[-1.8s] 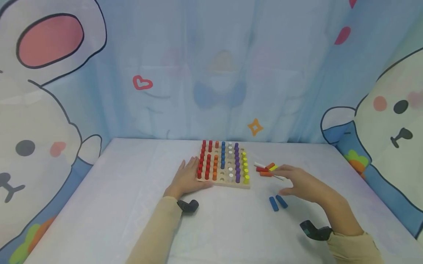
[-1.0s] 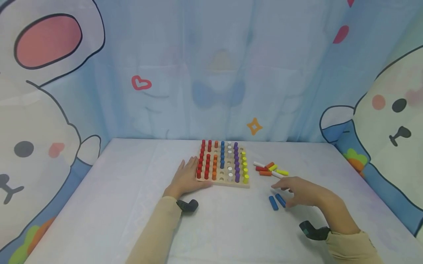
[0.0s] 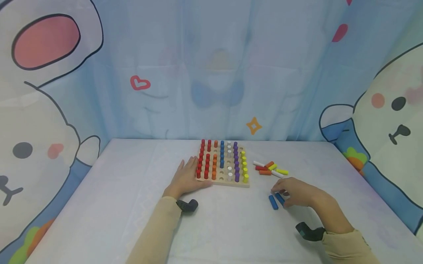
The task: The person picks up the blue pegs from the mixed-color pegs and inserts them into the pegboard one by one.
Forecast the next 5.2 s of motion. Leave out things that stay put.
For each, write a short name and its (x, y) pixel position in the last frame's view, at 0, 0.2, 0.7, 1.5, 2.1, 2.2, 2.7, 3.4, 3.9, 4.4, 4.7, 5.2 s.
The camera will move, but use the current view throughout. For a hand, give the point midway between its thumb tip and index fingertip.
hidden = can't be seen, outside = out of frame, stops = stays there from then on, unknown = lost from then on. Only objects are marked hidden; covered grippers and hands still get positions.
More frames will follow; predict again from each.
blue cylindrical peg: (280, 199) (279, 199) (279, 197) (277, 195) (275, 192) (275, 192) (275, 191) (273, 188) (270, 186) (268, 185) (267, 184) (264, 185)
right hand: (286, 199) (286, 200) (285, 199) (283, 197) (281, 195) (281, 194) (281, 193) (279, 190) (277, 188) (275, 186) (273, 186) (271, 187)

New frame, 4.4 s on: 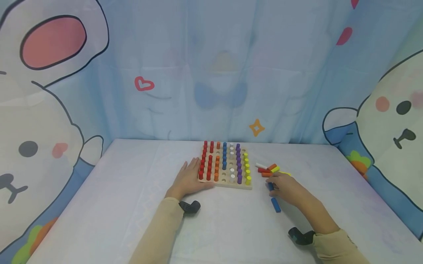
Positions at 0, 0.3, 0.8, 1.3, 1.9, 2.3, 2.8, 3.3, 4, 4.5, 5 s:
blue cylindrical peg: (271, 187) (270, 187) (266, 187) (264, 187) (261, 188) (260, 189) (257, 190) (254, 191) (251, 193) (249, 193) (246, 192)
right hand: (277, 189) (276, 188) (273, 189) (270, 189) (268, 189) (266, 189) (264, 190) (262, 190) (259, 191) (258, 190) (255, 190)

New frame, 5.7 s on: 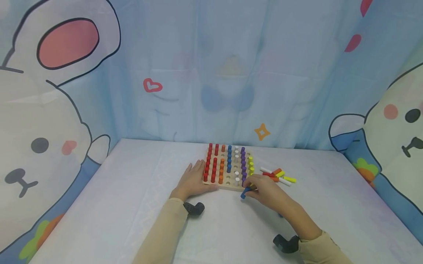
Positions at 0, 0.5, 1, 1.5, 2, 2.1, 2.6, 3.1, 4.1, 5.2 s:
blue cylindrical peg: (245, 193) (242, 190) (240, 186) (237, 180) (235, 171) (235, 171) (232, 169) (230, 174) stops
right hand: (255, 191) (254, 189) (251, 184) (248, 178) (247, 170) (246, 169) (243, 167) (239, 169) stops

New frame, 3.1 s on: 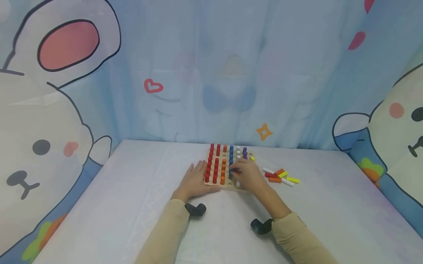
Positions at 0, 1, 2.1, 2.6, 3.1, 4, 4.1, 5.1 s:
right hand: (241, 170) (240, 171) (240, 172) (242, 172) (249, 168) (278, 181) (280, 182) (291, 203)

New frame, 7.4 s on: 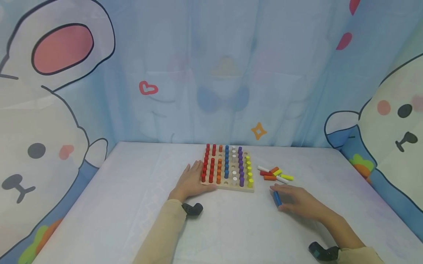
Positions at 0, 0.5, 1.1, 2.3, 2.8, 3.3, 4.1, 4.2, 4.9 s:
blue cylindrical peg: (277, 199) (277, 194) (272, 189) (267, 169) (264, 171) (253, 177) (246, 184) stops
right hand: (282, 196) (282, 191) (278, 187) (274, 168) (272, 170) (266, 173) (259, 182) (257, 183) (255, 183)

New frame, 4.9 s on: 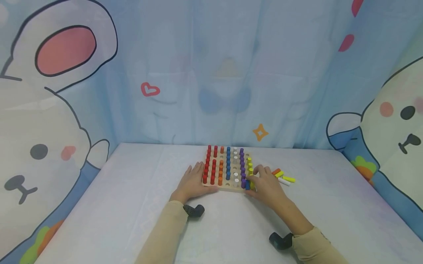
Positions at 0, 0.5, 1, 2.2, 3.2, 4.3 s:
blue cylindrical peg: (248, 185) (248, 185) (254, 178) (254, 180) (243, 177) (229, 181)
right hand: (257, 185) (257, 185) (262, 178) (264, 177) (257, 174) (240, 178)

